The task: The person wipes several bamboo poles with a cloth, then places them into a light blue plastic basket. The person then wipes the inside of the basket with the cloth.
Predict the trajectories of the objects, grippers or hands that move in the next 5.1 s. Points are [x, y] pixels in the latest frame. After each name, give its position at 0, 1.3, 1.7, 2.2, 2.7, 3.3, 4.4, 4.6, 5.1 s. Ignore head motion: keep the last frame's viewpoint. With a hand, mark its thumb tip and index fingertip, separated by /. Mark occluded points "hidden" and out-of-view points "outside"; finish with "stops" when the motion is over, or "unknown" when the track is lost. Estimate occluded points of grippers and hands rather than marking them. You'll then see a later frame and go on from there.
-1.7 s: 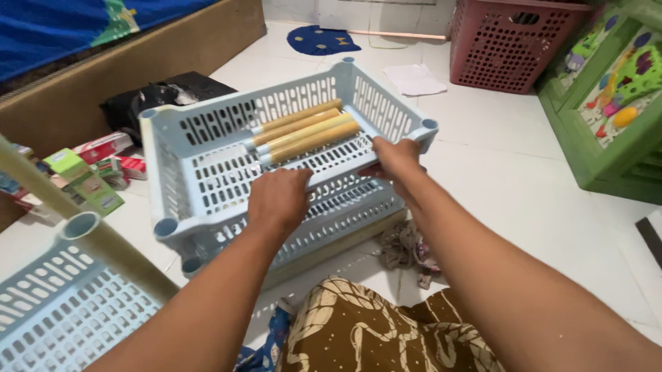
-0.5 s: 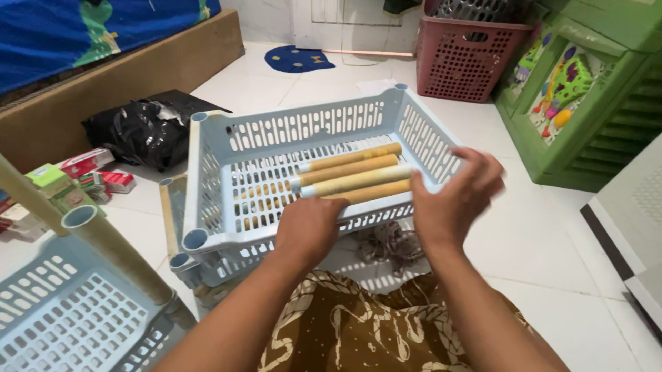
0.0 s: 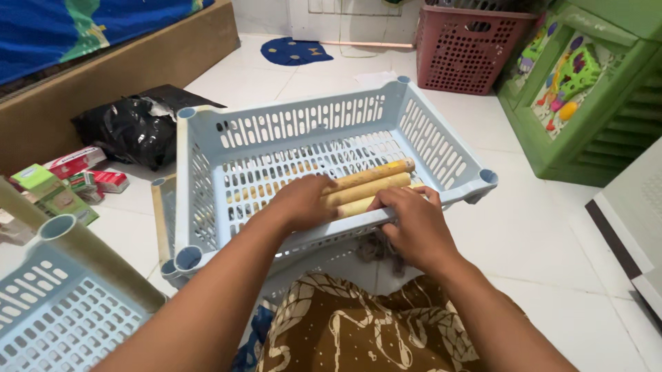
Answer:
light blue plastic basket: [316, 176] [321, 176] [321, 175] [329, 170] [404, 145] [418, 147] [343, 165] [335, 165] [335, 152]
bunch of bamboo poles: [367, 188] [340, 184] [328, 175] [305, 157] [269, 108] [218, 194] [186, 191] stops
stack of light blue plastic baskets: [248, 258] [248, 258] [248, 258] [248, 258] [248, 258] [248, 258] [248, 258] [248, 258] [261, 216]
left hand: [339, 215]/[334, 187] [340, 228]/[310, 194] [327, 215]/[299, 180] [318, 184]/[304, 174] [296, 124]/[296, 132] [241, 185]/[239, 193] [239, 173]/[247, 181] [237, 178]/[244, 182] [234, 167]/[241, 173]
right hand: [385, 225]/[379, 210] [397, 230]/[379, 222] [390, 230]/[373, 211] [391, 229]/[372, 209] [423, 182]/[408, 181] [443, 190]/[429, 171] [419, 190]/[425, 167] [399, 241]/[399, 230] [336, 220]/[321, 218]

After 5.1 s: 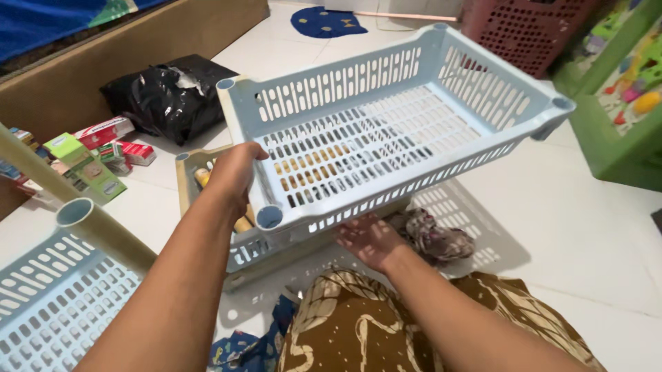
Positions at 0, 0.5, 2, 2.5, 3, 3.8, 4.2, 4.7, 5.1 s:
light blue plastic basket: [372, 139] [371, 120] [483, 242] [484, 240] [483, 237] [481, 242] [488, 247] [472, 234] [486, 238]
floral cloth: [434, 238] [420, 235] [501, 278] [433, 310] [424, 321] [434, 321] [435, 303] [396, 280] [471, 365]
stack of light blue plastic baskets: [290, 207] [273, 166] stops
left hand: [263, 152]/[269, 158] [272, 142]/[272, 140] [314, 243]/[320, 214] [317, 249]/[317, 216] [319, 246]/[323, 218] [318, 248]/[319, 216] [326, 248]/[328, 216] [319, 245]/[318, 216] [332, 236]/[327, 216]
right hand: [365, 211]/[350, 208] [379, 210]/[389, 196] [474, 183]/[467, 150] [379, 193]/[388, 169] [340, 209]/[340, 181] [341, 243]/[338, 210] [351, 219]/[364, 178] [356, 209]/[353, 175] [352, 267]/[344, 232]

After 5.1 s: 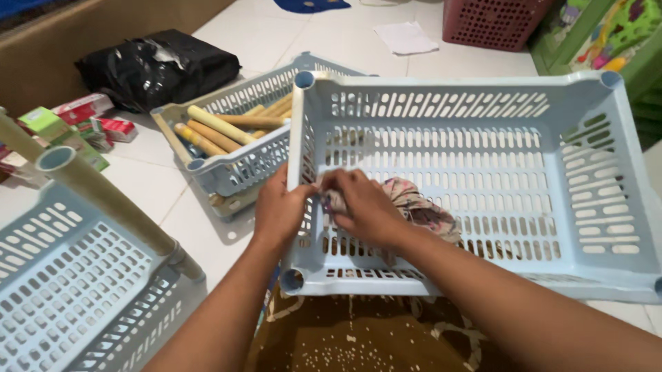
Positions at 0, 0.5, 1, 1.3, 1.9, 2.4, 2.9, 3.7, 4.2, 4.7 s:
floral cloth: [401, 207] [404, 212] [403, 197] [414, 202] [407, 204] [417, 209] [420, 205] [421, 201] [415, 210] [422, 204]
right hand: [333, 220]/[325, 187] [350, 265]/[348, 260] [354, 160]/[345, 132] [353, 224]/[334, 214] [360, 152]/[336, 129] [363, 233]/[345, 220] [377, 222]/[361, 200] [373, 212]/[358, 196] [370, 171]/[358, 165] [367, 216]/[353, 207]

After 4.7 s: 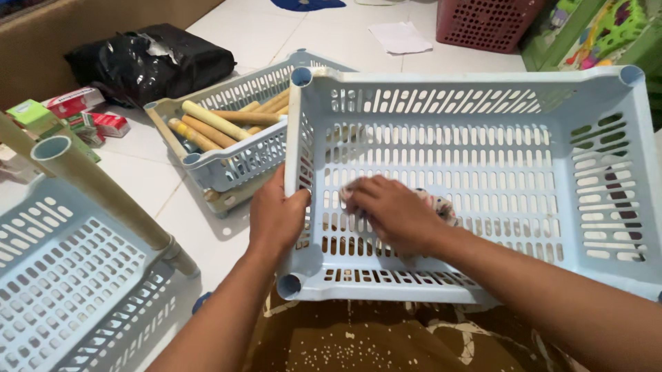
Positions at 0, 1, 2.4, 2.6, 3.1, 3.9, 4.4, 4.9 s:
floral cloth: [419, 207] [416, 221] [437, 226] [451, 194] [409, 241] [403, 244] [447, 217] [478, 231]
right hand: [364, 218]/[350, 209] [397, 240]/[377, 237] [450, 247]/[426, 244] [408, 159]/[402, 141] [390, 268]/[357, 258] [396, 263]/[374, 258] [402, 207]/[377, 191] [461, 162]/[436, 162]

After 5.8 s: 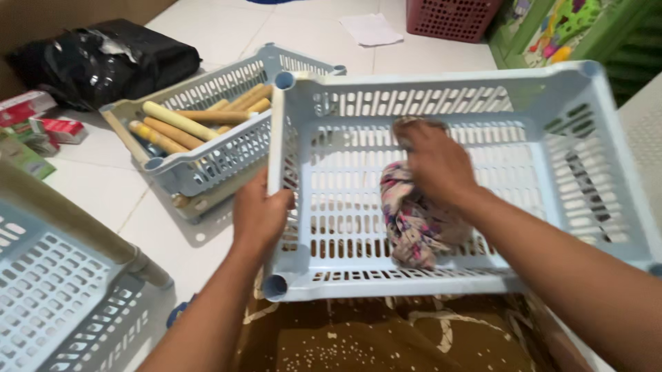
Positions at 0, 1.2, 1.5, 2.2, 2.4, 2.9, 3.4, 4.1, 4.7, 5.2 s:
light blue plastic basket: [429, 186] [428, 184] [428, 182] [414, 178] [404, 184] stops
floral cloth: [419, 207] [445, 231] [395, 228] [380, 186] [427, 186] [383, 202] [395, 198] [421, 239] [429, 188] [435, 239]
left hand: [287, 197]/[288, 175] [280, 192]/[281, 163] [281, 192]/[280, 168] [265, 189]/[264, 162] [254, 192]/[255, 163] [253, 195]/[252, 167] [255, 197]/[257, 166] stops
right hand: [419, 158]/[402, 132] [502, 237]/[517, 246] [414, 239]/[414, 246] [430, 162]/[409, 184] [493, 117]/[491, 113] [364, 220]/[359, 167] [397, 212]/[383, 186] [427, 262]/[398, 239] [435, 201]/[416, 175] [450, 258]/[414, 235]

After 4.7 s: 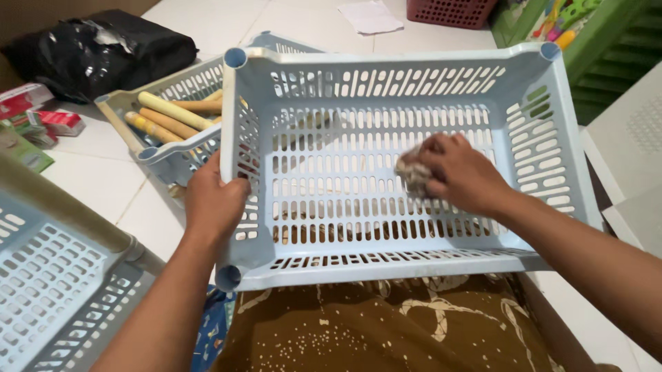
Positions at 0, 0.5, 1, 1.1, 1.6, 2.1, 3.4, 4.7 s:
light blue plastic basket: [393, 170] [393, 170] [398, 168] [401, 167] [399, 172] [392, 170] [412, 153] [402, 150]
floral cloth: [417, 174] [422, 224] [454, 171] [444, 129] [438, 231] [460, 150] [487, 215] [347, 212]
left hand: [241, 184]/[242, 158] [242, 184]/[244, 156] [241, 184]/[242, 155] [243, 184]/[244, 157] [244, 183]/[247, 157] [240, 182]/[244, 154] [248, 176]/[247, 140] [247, 147]/[250, 145]
right hand: [423, 187]/[404, 161] [436, 243]/[401, 220] [455, 171]/[451, 141] [446, 138]/[445, 108] [446, 243]/[422, 217] [465, 152]/[465, 117] [505, 197]/[492, 198] [343, 219]/[333, 201]

